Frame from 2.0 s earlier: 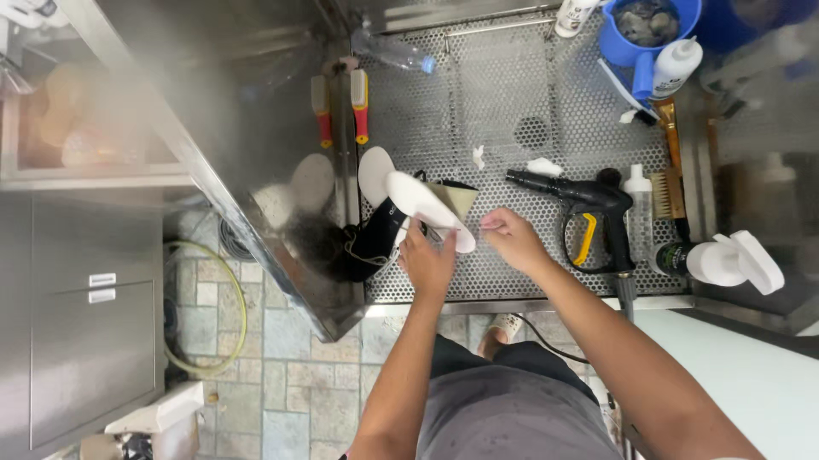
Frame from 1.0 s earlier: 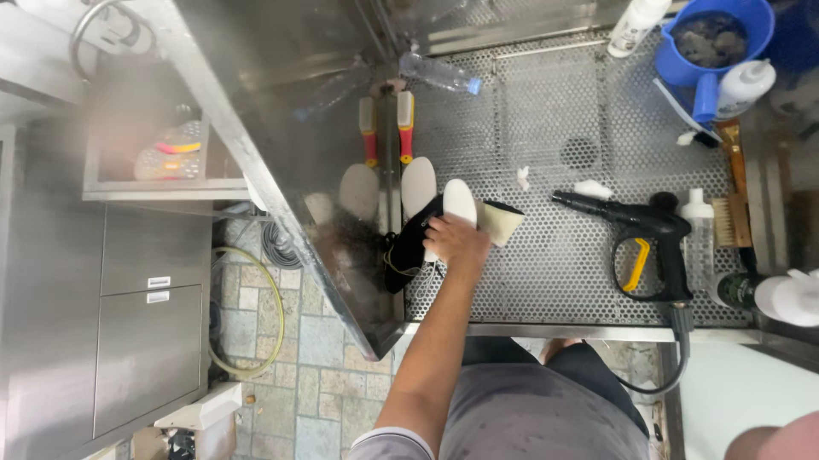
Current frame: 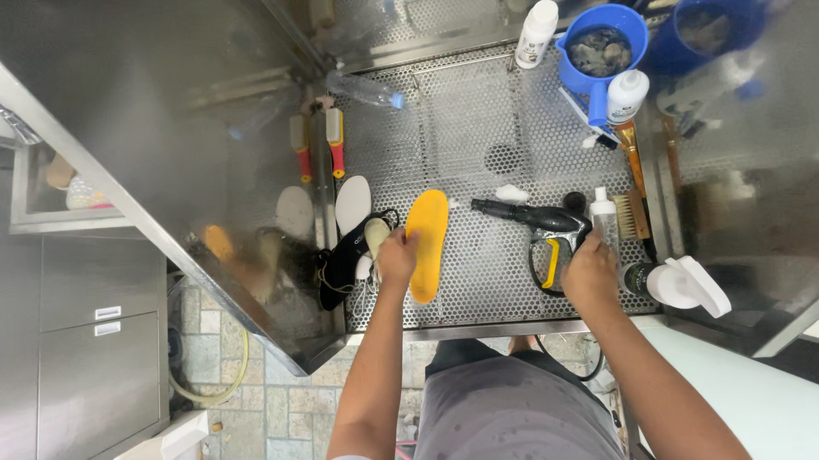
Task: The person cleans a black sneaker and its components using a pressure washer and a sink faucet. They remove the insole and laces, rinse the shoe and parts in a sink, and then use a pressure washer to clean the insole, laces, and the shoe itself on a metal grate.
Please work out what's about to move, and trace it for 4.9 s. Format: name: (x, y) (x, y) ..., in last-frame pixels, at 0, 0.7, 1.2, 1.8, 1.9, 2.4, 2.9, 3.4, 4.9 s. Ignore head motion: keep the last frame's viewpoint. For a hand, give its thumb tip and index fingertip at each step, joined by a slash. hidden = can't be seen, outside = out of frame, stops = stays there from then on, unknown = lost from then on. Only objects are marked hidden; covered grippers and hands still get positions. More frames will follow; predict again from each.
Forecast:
yellow and white insole: (426, 243) (467, 186) (467, 186) (462, 183) (457, 185) (456, 185) (456, 187) (454, 186) (449, 191)
black pressure washer gun: (553, 221) (592, 266) (567, 245) (553, 241) (548, 246) (539, 252) (538, 243) (531, 231) (521, 209)
left hand: (415, 235)/(407, 239) (423, 216)/(413, 204) (432, 240)/(424, 229) (478, 261)/(479, 229) (477, 261)/(477, 229) (481, 263)/(480, 227) (487, 269)/(481, 226) stops
right hand: (566, 262)/(600, 224) (596, 312)/(576, 293) (584, 278)/(558, 278) (563, 265)/(550, 273) (558, 273)/(545, 281) (540, 283)/(540, 292) (541, 273)/(538, 286) (531, 256)/(531, 273) (537, 235)/(515, 240)

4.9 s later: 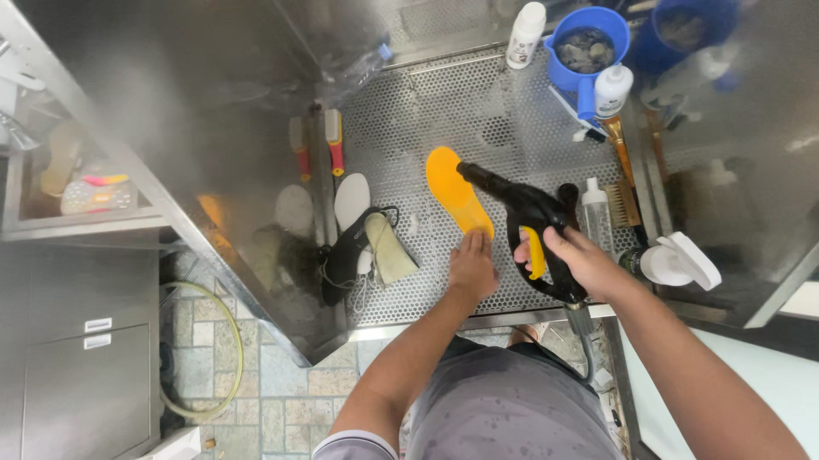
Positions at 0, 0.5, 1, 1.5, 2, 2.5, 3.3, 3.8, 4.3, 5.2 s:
yellow and white insole: (458, 194) (461, 191) (458, 216) (456, 219) (454, 220) (453, 219) (451, 215) (452, 218) (451, 225) (445, 209)
black pressure washer gun: (531, 208) (576, 273) (534, 263) (517, 255) (508, 236) (506, 238) (506, 251) (509, 248) (524, 257) (518, 264)
left hand: (494, 271)/(485, 233) (469, 183)/(465, 172) (480, 267)/(472, 242) (480, 268)/(474, 242) (480, 268)/(473, 242) (481, 267)/(474, 241) (475, 266)/(474, 240) (476, 266)/(474, 239) (459, 231)/(466, 215) (471, 279)/(468, 246)
right hand: (548, 231)/(525, 238) (589, 306)/(570, 305) (534, 284)/(537, 301) (514, 274)/(523, 295) (506, 256)/(517, 278) (504, 257)/(512, 277) (504, 268)/(511, 288) (506, 262)/(512, 282) (521, 286)/(525, 297) (512, 287)/(523, 307)

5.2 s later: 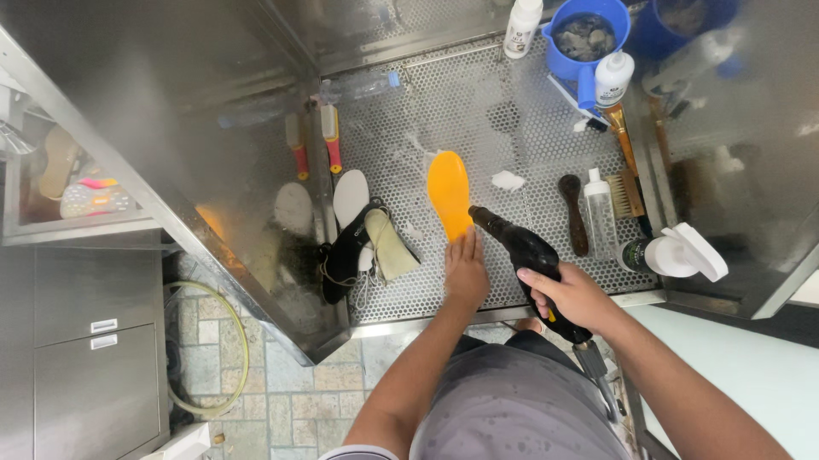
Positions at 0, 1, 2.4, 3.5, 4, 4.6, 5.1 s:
yellow and white insole: (450, 197) (446, 204) (457, 211) (517, 261) stops
black pressure washer gun: (529, 250) (513, 217) (536, 245) (555, 244) (551, 260) (537, 255) (511, 241)
black insole with beige underside: (389, 243) (389, 243) (389, 243) (383, 264) (409, 221) (429, 200) (435, 194)
left hand: (478, 267)/(474, 233) (475, 269)/(478, 235) (465, 254)/(462, 236) (376, 284)/(374, 275) (402, 217)/(402, 202) (424, 245)/(415, 227) (462, 256)/(452, 230)
right hand: (523, 274)/(534, 293) (503, 236)/(520, 262) (527, 272)/(528, 279) (557, 277)/(557, 284) (545, 289)/(549, 304) (534, 285)/(534, 292) (505, 262)/(523, 286)

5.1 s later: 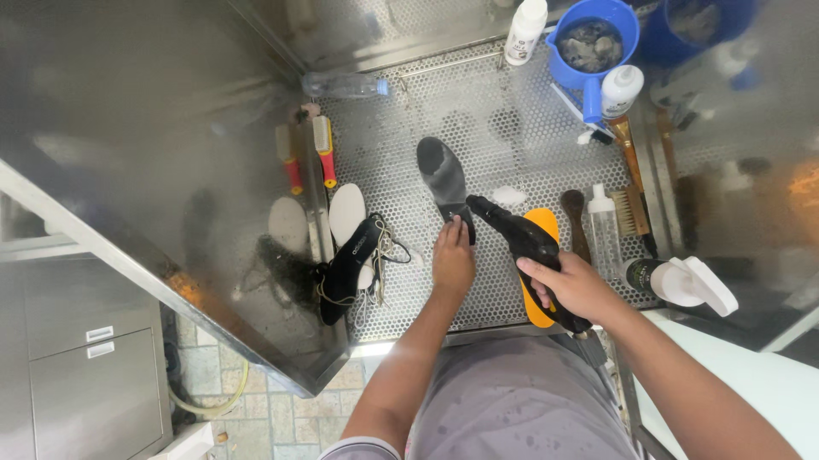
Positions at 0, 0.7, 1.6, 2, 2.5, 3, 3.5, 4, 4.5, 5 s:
black pressure washer gun: (527, 239) (513, 212) (518, 228) (536, 230) (555, 237) (521, 243) (482, 221) (486, 215) (489, 215) (491, 223)
black insole with beige underside: (447, 189) (446, 190) (448, 187) (446, 183) (442, 174) (435, 195) (424, 197) stops
left hand: (472, 249)/(462, 222) (464, 248)/(465, 221) (465, 245)/(468, 220) (451, 197)/(466, 179) (446, 173)/(446, 165) (469, 240)/(461, 216) (465, 251)/(467, 222) (463, 254)/(470, 221) (462, 248)/(469, 218) (477, 252)/(474, 222)
right hand: (521, 261)/(540, 286) (505, 233)/(515, 254) (508, 249)/(519, 270) (527, 253)/(529, 271) (549, 268)/(554, 290) (516, 271)/(529, 295) (475, 243)/(489, 264) (482, 241)/(496, 261) (486, 242)/(501, 265) (485, 246)/(498, 267)

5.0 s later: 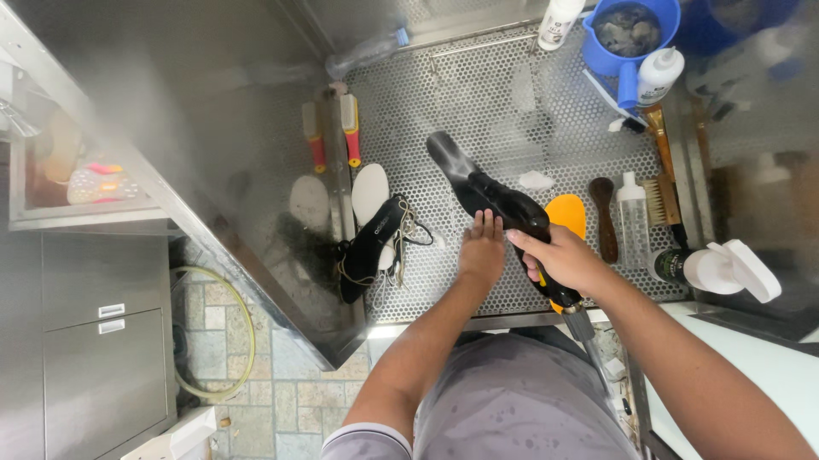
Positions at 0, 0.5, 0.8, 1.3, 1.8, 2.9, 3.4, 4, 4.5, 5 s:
black pressure washer gun: (520, 212) (574, 242) (605, 255) (582, 249) (529, 259) (554, 257) (539, 239) (527, 243) (525, 237) (532, 215)
black insole with beige underside: (461, 178) (472, 179) (482, 181) (481, 249) (506, 268) stops
black insole: (370, 247) (370, 247) (370, 247) (370, 247) (372, 232) (464, 190) (472, 180) stops
left hand: (497, 246)/(495, 216) (480, 204)/(494, 177) (487, 183)/(492, 172) (463, 241)/(460, 233) (366, 235)/(358, 228) (462, 248)/(460, 232) (488, 246)/(478, 217) (496, 264)/(495, 235) (492, 263)/(492, 231) (489, 264)/(493, 231)
right hand: (513, 235)/(524, 257) (568, 273)/(572, 292) (597, 289)/(590, 291) (575, 282)/(569, 278) (524, 290)/(528, 295) (556, 297)/(552, 283) (536, 261)/(541, 278) (529, 269)/(535, 285) (522, 261)/(531, 278) (529, 241)/(536, 258)

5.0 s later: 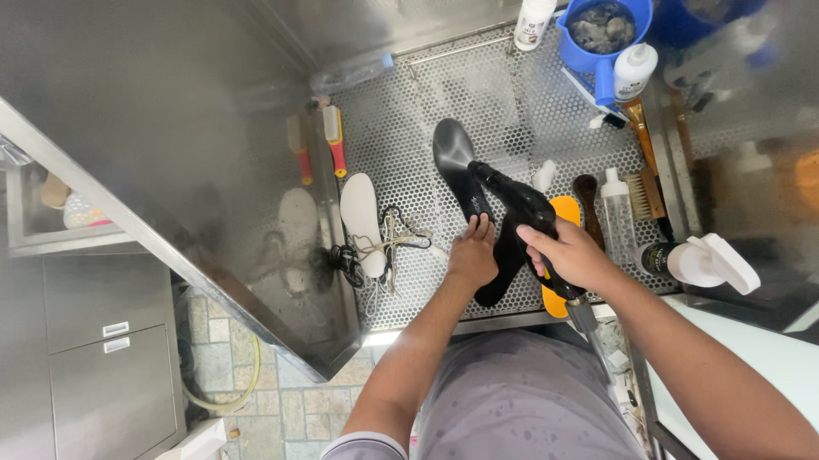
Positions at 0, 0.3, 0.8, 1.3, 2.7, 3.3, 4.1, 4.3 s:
black pressure washer gun: (525, 204) (529, 201) (528, 196) (561, 230) (499, 220) (493, 223) (507, 231) (509, 233)
black insole: (461, 172) (461, 172) (460, 173) (453, 177) (445, 197) stops
left hand: (487, 256)/(489, 223) (487, 255)/(489, 222) (486, 257)/(489, 222) (465, 191)/(480, 173) (466, 246)/(455, 216) (467, 246)/(455, 216) (467, 247)/(455, 216) (467, 244)/(460, 222)
right hand: (522, 230)/(531, 248) (527, 226)/(534, 246) (523, 221)/(530, 238) (560, 257)/(553, 262) (497, 248)/(506, 262) (491, 251)/(499, 265) (503, 255)/(515, 275) (504, 258)/(508, 269)

